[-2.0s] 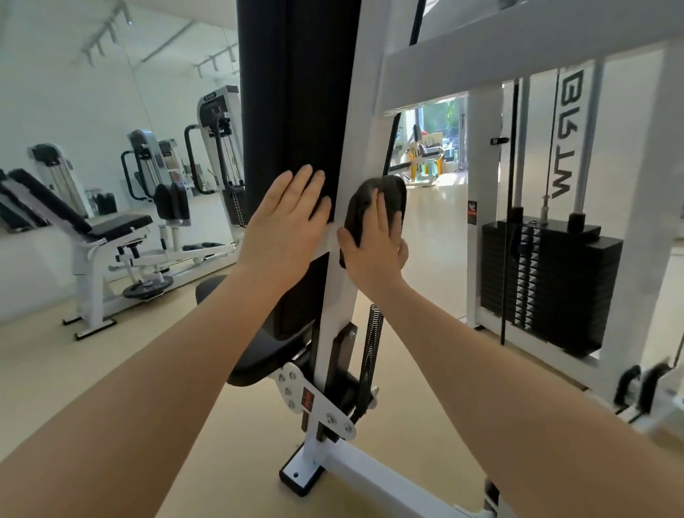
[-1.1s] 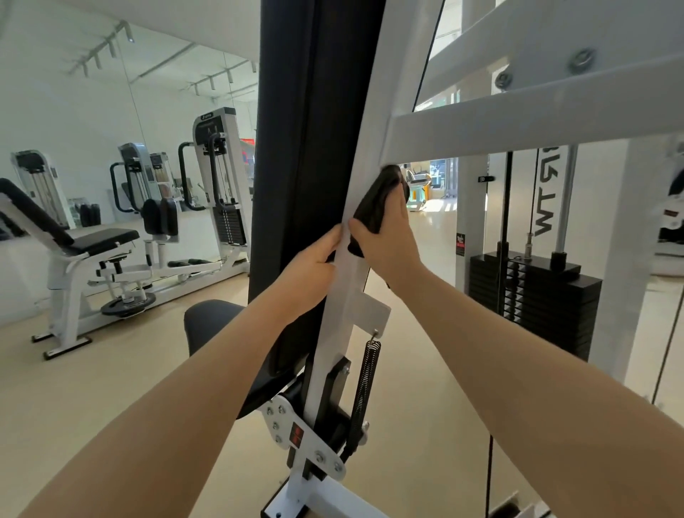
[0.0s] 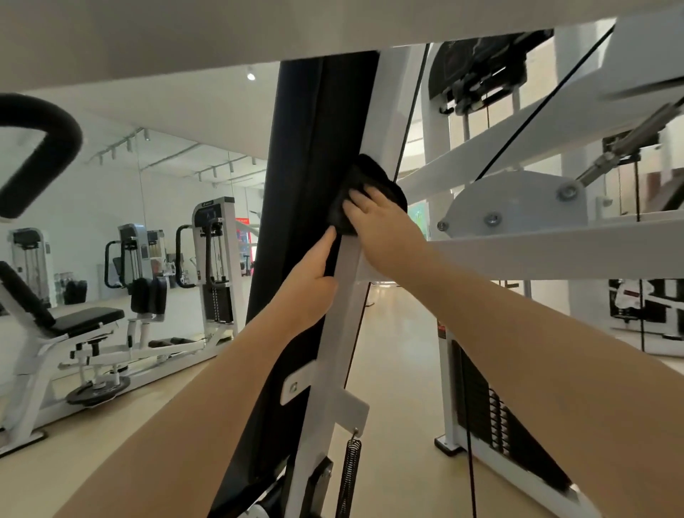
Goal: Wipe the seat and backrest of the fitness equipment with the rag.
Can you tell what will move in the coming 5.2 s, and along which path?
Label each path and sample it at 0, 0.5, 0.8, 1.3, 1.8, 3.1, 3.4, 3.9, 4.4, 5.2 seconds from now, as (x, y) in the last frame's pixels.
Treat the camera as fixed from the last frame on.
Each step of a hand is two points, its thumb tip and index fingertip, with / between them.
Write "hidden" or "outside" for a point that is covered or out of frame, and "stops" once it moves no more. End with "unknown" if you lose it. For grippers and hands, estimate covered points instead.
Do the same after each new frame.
dark gray rag: (366, 192) (366, 198) (360, 208) (332, 360) (327, 369) (333, 426) (336, 397) (353, 401) (324, 427) (301, 467)
left hand: (331, 280)/(330, 222) (353, 267)/(358, 234) (336, 307)/(337, 266) (303, 427)/(315, 398) (313, 436)/(318, 397) (283, 491)/(295, 443) (283, 492)/(293, 443) (300, 475)/(306, 423) outside/(287, 473) outside
right hand: (354, 220)/(340, 191) (363, 230)/(343, 202) (354, 241)/(341, 206) (339, 387)/(320, 356) (346, 391)/(316, 361) (330, 464)/(319, 458) (334, 427)/(326, 422) (358, 429)/(343, 414) (316, 450)/(303, 432) (287, 511)/(290, 517)

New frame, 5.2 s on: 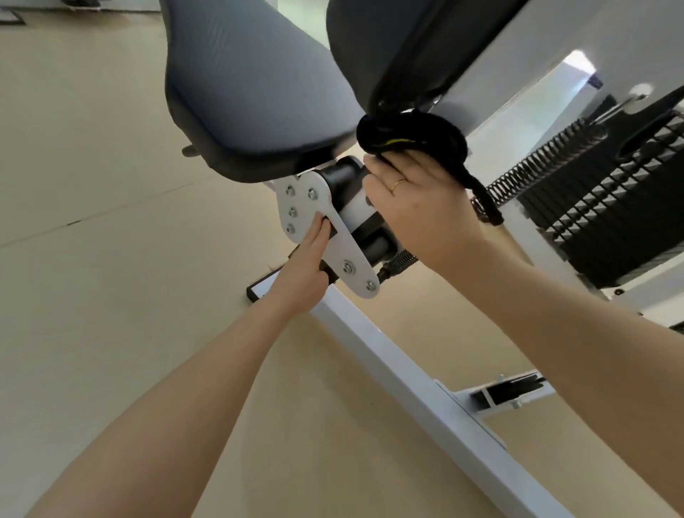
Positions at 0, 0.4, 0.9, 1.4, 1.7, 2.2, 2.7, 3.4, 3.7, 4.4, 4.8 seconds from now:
dark gray rag: (415, 144) (328, 219) (315, 246) (321, 260) (322, 219) (349, 210) (310, 259) (311, 268) (303, 281) (341, 246) (352, 220)
left hand: (322, 267)/(326, 211) (302, 269)/(327, 223) (256, 293)/(265, 250) (282, 283)/(289, 236) (301, 285)/(312, 233) (306, 290)/(324, 243) (263, 296)/(277, 263) (253, 334)/(270, 301) (259, 333)/(275, 298) (311, 308)/(321, 254) (324, 310)/(336, 256)
right hand: (373, 195)/(373, 203) (344, 212)/(330, 206) (313, 254)/(308, 253) (326, 267)/(316, 264) (328, 229)/(331, 237) (355, 219)/(352, 228) (314, 256)/(311, 256) (310, 279)/(303, 264) (301, 292)/(297, 283) (356, 262)/(351, 257) (362, 242)/(350, 220)

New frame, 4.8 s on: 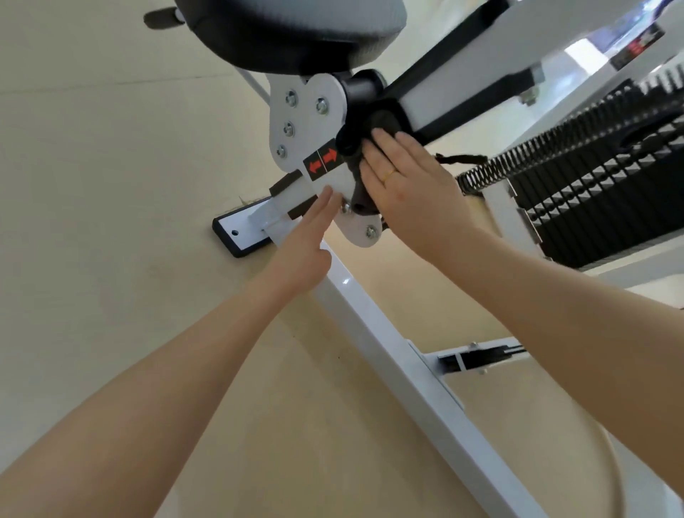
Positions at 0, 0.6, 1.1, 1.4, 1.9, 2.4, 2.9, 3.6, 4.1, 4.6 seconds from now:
dark gray rag: (369, 147) (369, 180) (369, 239) (380, 340) (316, 264) (291, 229) (321, 262) (417, 365) outside hidden
left hand: (313, 252)/(335, 192) (311, 270)/(332, 208) (299, 292)/(325, 236) (313, 309)/(334, 263) (277, 254)/(282, 208) (273, 237)/(285, 195) (287, 253)/(285, 208) (375, 340)/(385, 307) outside unknown
right hand: (379, 175)/(365, 148) (380, 218)/(361, 191) (395, 274)/(369, 248) (399, 337)/(384, 316) (304, 283)/(321, 253) (290, 235)/(303, 228) (320, 280)/(342, 248) (425, 372)/(433, 367) outside unknown

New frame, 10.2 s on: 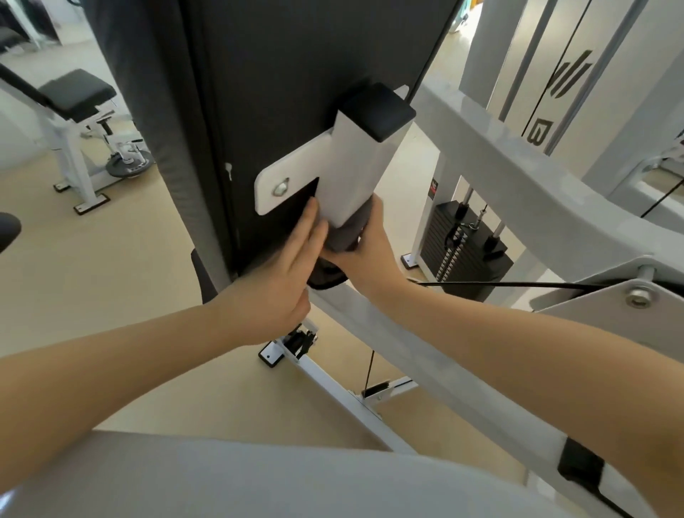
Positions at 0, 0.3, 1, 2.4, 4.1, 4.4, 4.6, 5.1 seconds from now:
dark gray rag: (344, 237) (354, 235) (357, 235) (352, 235) hidden (351, 231) (377, 197) (390, 165)
left hand: (305, 282)/(326, 214) (314, 290)/(332, 215) (305, 286)/(323, 214) (255, 312)/(274, 290) unknown
right hand: (311, 243)/(352, 194) (333, 236)/(349, 188) (333, 242)/(358, 193) (363, 252)/(325, 239) unknown

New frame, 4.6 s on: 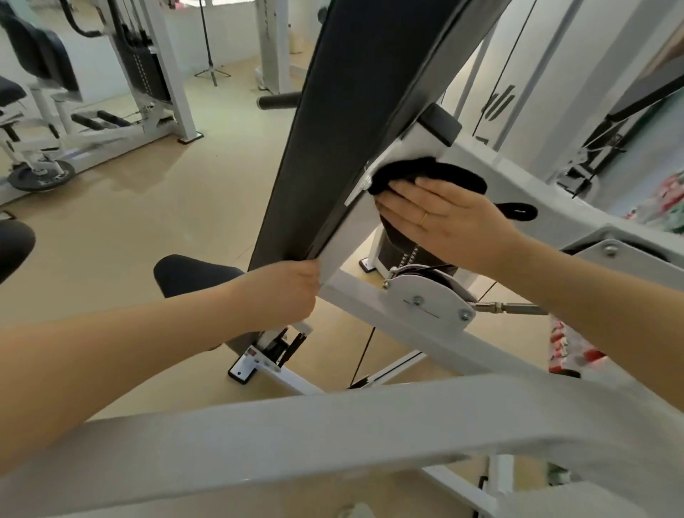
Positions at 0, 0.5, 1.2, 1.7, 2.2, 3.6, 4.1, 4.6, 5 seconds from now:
dark gray rag: (422, 192) (441, 166) (456, 192) (590, 399) (508, 407) outside outside outside outside
left hand: (286, 288)/(292, 283) (317, 289)/(334, 274) (416, 299)/(425, 290) (493, 498)/(443, 369) (264, 466)/(274, 407) outside outside outside outside
right hand: (426, 205)/(391, 192) (445, 182)/(406, 169) (446, 220)/(425, 183) (588, 428)/(577, 358) (498, 431)/(452, 382) outside outside outside outside

